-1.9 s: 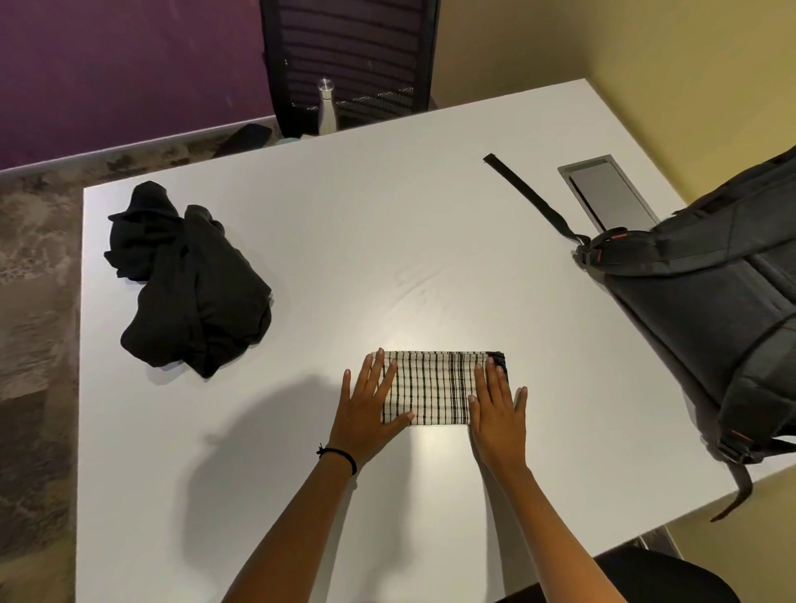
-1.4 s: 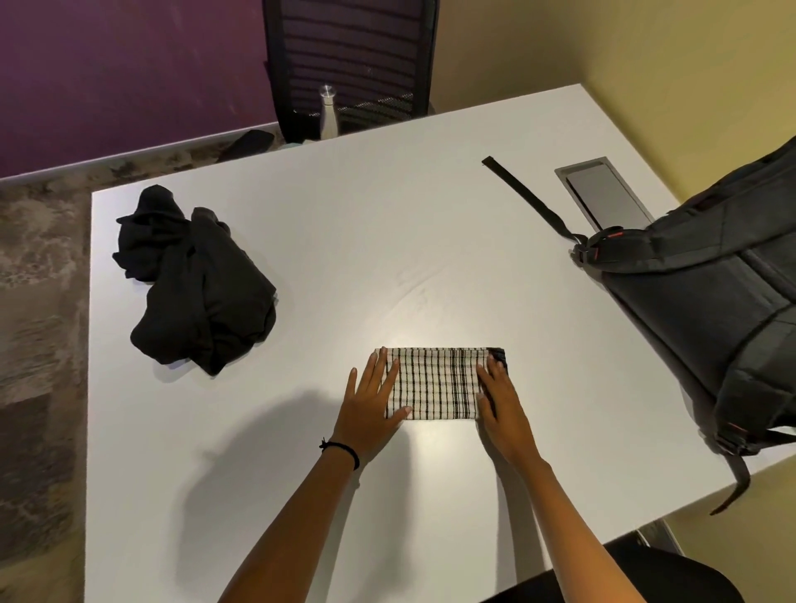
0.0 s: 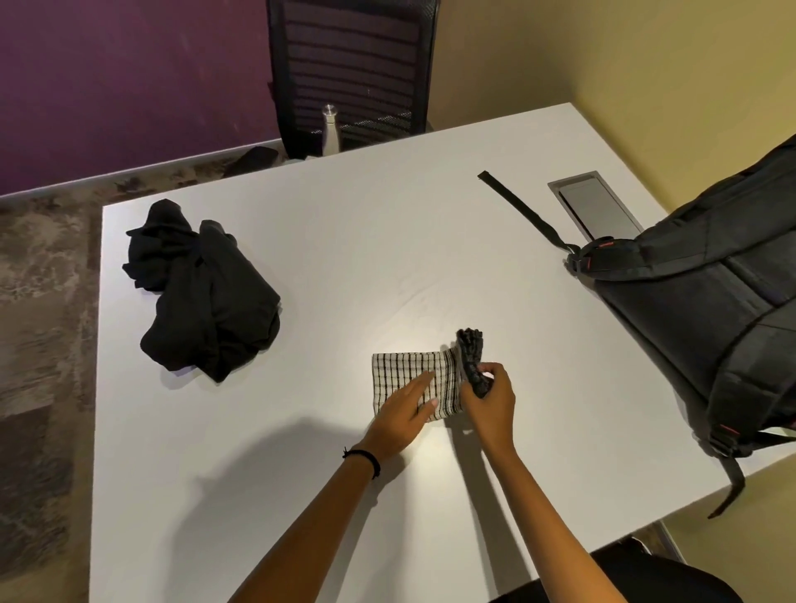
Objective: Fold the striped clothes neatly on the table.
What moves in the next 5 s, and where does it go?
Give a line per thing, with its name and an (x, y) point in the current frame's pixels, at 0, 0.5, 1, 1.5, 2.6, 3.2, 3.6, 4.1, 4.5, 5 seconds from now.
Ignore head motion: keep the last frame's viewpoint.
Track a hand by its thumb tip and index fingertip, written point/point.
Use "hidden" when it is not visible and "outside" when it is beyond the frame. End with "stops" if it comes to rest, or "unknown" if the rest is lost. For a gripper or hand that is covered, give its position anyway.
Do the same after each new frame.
black-and-white striped cloth: (427, 379) (406, 383) (401, 386) (393, 397) (392, 381) (386, 385) (386, 385) (381, 386) (363, 411) (221, 439)
left hand: (437, 397)/(434, 370) (427, 357)/(420, 350) (402, 371)/(401, 355) (380, 375)/(375, 374) (393, 380)/(397, 353) (388, 403)/(379, 360) (388, 400)/(379, 360) (376, 399)/(348, 359) (370, 413)/(359, 389) (244, 441)/(228, 399)
right hand: (464, 385)/(472, 371) (424, 405)/(417, 370) (416, 393)/(402, 374) (425, 414)/(409, 371) (386, 417)/(389, 381) (394, 400)/(396, 363) (396, 395)/(400, 360) (381, 386)/(392, 358) (382, 406)/(378, 378) (267, 405)/(256, 414)

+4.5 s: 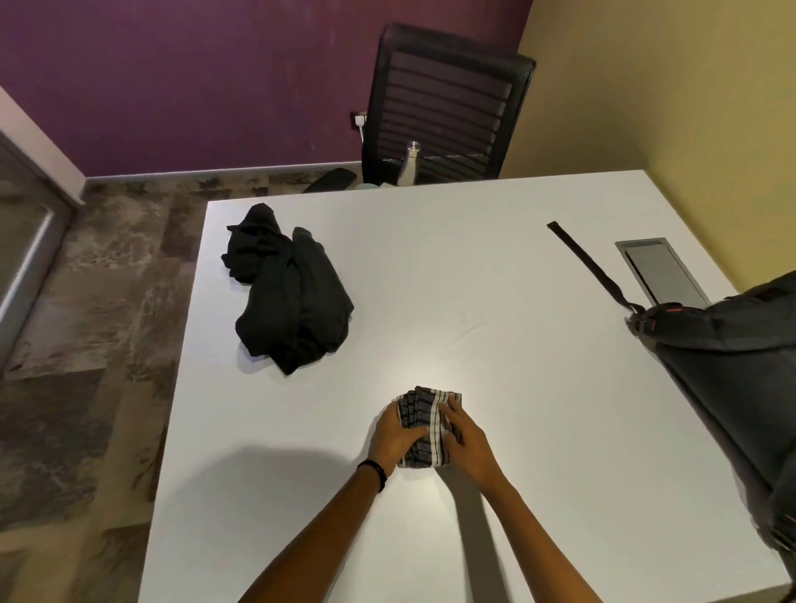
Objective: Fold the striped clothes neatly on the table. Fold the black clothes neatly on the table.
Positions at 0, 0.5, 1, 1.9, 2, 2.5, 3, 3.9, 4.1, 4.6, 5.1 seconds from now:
black-and-white striped cloth: (425, 426) (322, 420) (229, 436) (218, 440) stops
black long-sleeved shirt with white logo: (290, 292) (290, 292) (290, 292) (290, 292) (290, 292) (287, 285) (296, 288) (407, 299) (437, 283) (489, 205) (493, 237)
left hand: (426, 431)/(418, 406) (317, 433)/(309, 391) (224, 472)/(239, 448) (249, 447)/(248, 417) (247, 443)/(245, 412) (243, 417)/(247, 390) (267, 335)/(254, 295) (378, 256)/(375, 247) (374, 217)/(376, 212) outside (384, 109)/(375, 111)
right hand: (442, 426)/(439, 399) (342, 404)/(328, 410) (255, 445)/(262, 427) (294, 341)/(305, 318) (295, 331)/(313, 312) (285, 326)/(293, 324) (333, 276)/(335, 275) (461, 153)/(462, 137) (538, 118)/(533, 104) (621, 93)/(615, 83) (632, 49)/(641, 21)

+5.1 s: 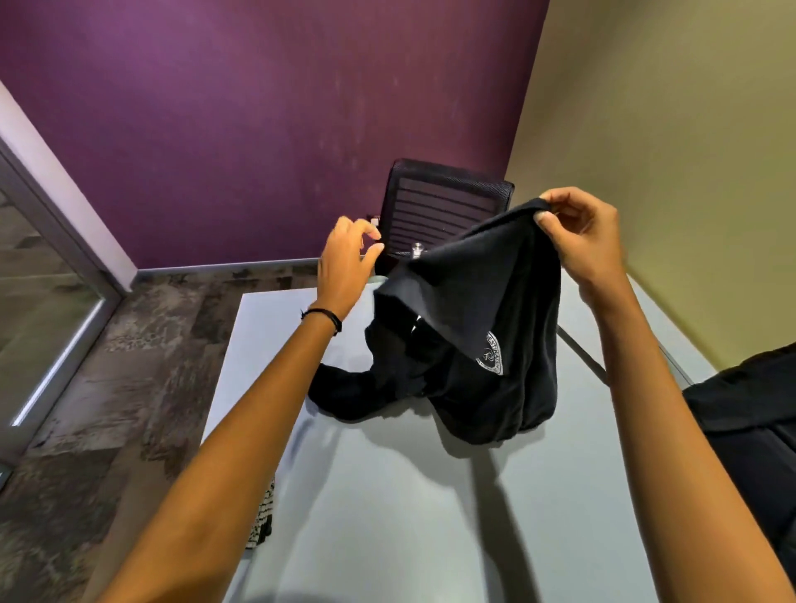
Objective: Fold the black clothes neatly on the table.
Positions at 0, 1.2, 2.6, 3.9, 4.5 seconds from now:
black long-sleeved shirt with white logo: (466, 329) (447, 313) (412, 417) (426, 386) (432, 382)
left hand: (382, 241)/(376, 242) (306, 202)/(289, 208) (383, 325)/(389, 322) (377, 441)/(356, 406) (307, 395)/(314, 383)
right hand: (537, 215)/(535, 203) (719, 124)/(735, 110) (411, 388)/(400, 373) (457, 289)/(453, 281) (487, 291)/(481, 289)

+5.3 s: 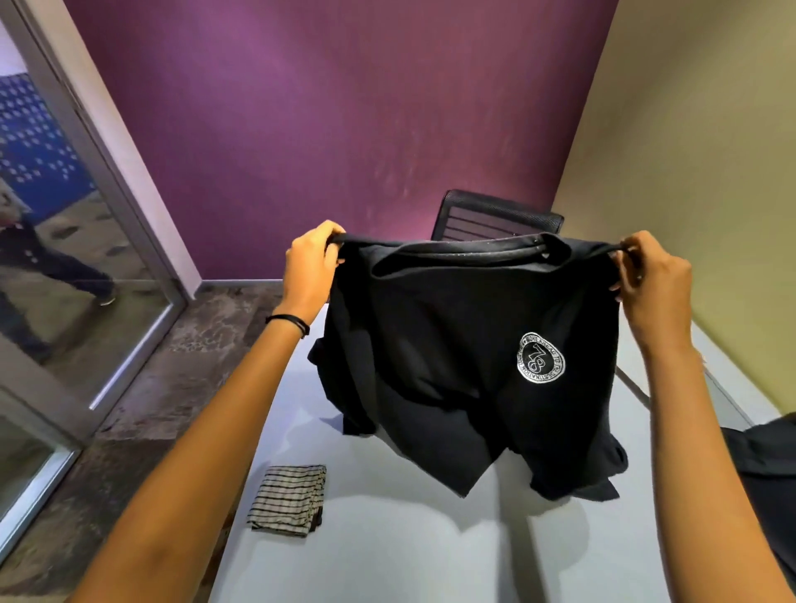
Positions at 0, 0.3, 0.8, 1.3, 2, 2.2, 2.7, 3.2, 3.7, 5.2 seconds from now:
black long-sleeved shirt with white logo: (466, 354) (466, 350) (490, 272) (454, 315) (466, 204) (469, 259) (482, 447) (457, 498) (460, 546) (469, 476)
left hand: (327, 243)/(342, 240) (327, 226)/(337, 221) (317, 120)/(323, 106) (323, 146)/(330, 142) (312, 121)/(326, 109) (322, 198)/(331, 192) (347, 424)/(364, 423) outside outside (568, 440)/(556, 405)
right hand: (621, 254)/(618, 255) (640, 266)/(617, 247) (743, 157)/(719, 131) (626, 173)/(613, 158) (690, 133)/(683, 97) (706, 200)/(701, 171) (712, 436)/(699, 424) outside outside (606, 544)/(609, 526)

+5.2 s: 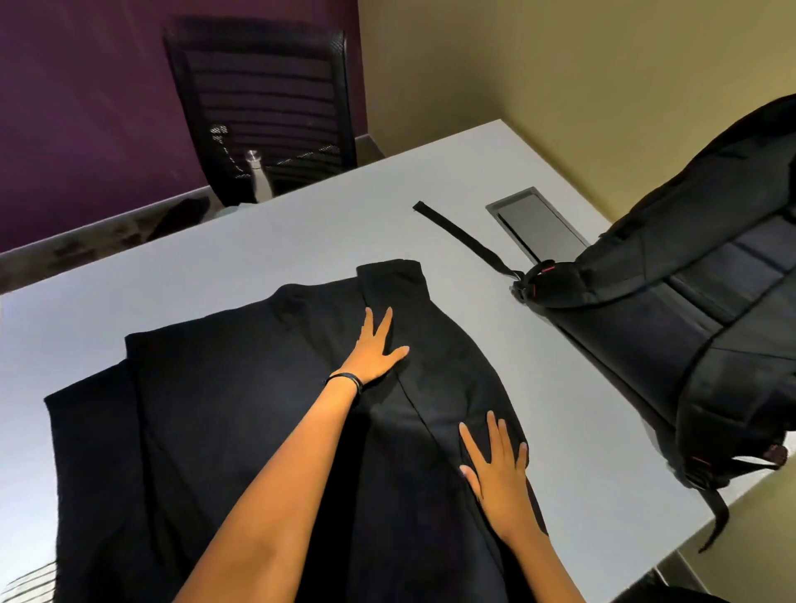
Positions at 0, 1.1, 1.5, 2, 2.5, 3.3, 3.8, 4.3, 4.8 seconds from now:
black long-sleeved shirt with white logo: (305, 448) (347, 428) (356, 430) (364, 434) (373, 434) (364, 442) (363, 448) (365, 442) (338, 465)
left hand: (409, 348)/(390, 308) (491, 208)/(469, 213) (509, 218)/(496, 226) (426, 298)/(440, 293) (417, 294)/(427, 288) (405, 282)/(409, 282) (390, 275)/(399, 276) (401, 270)/(401, 274) (370, 297)/(369, 293)
right hand: (466, 447)/(469, 417) (471, 471)/(522, 409) (555, 453)/(552, 425) (599, 488)/(597, 473) (512, 529)/(542, 522) (619, 533)/(611, 525) (655, 558)/(650, 551) (640, 557)/(639, 552) (657, 593)/(661, 583)

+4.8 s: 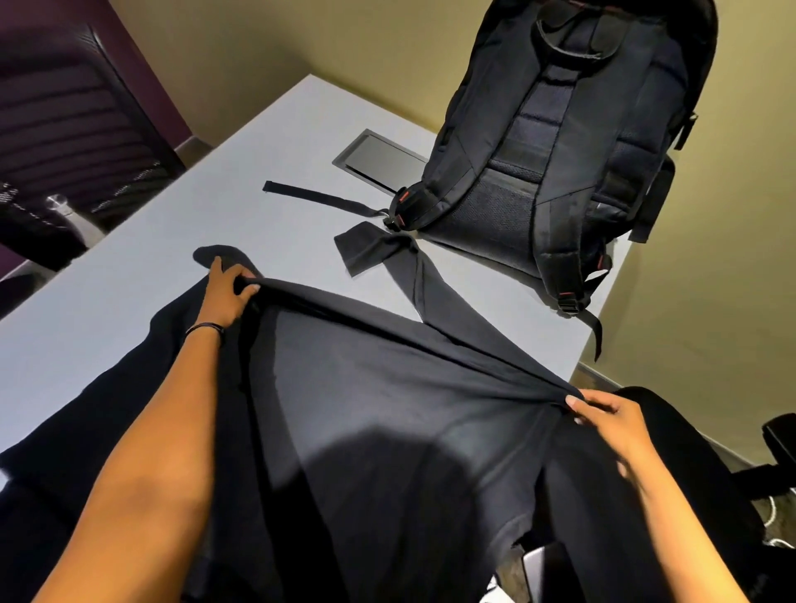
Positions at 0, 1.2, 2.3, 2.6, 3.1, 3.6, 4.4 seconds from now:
black long-sleeved shirt with white logo: (292, 448) (250, 505) (264, 485) (259, 474) (267, 466) (279, 471) (251, 491)
left hand: (255, 289)/(252, 286) (211, 343)/(224, 323) (285, 330)/(288, 323) (404, 291)/(392, 284) (398, 314)/(392, 265) (329, 288)/(335, 260) (207, 380)/(191, 353)
right hand: (566, 399)/(566, 390) (538, 516)/(513, 515) (533, 488)/(535, 474) (483, 451)/(483, 426) (455, 496)/(454, 431) (473, 484)/(457, 439) (452, 498)/(453, 468)

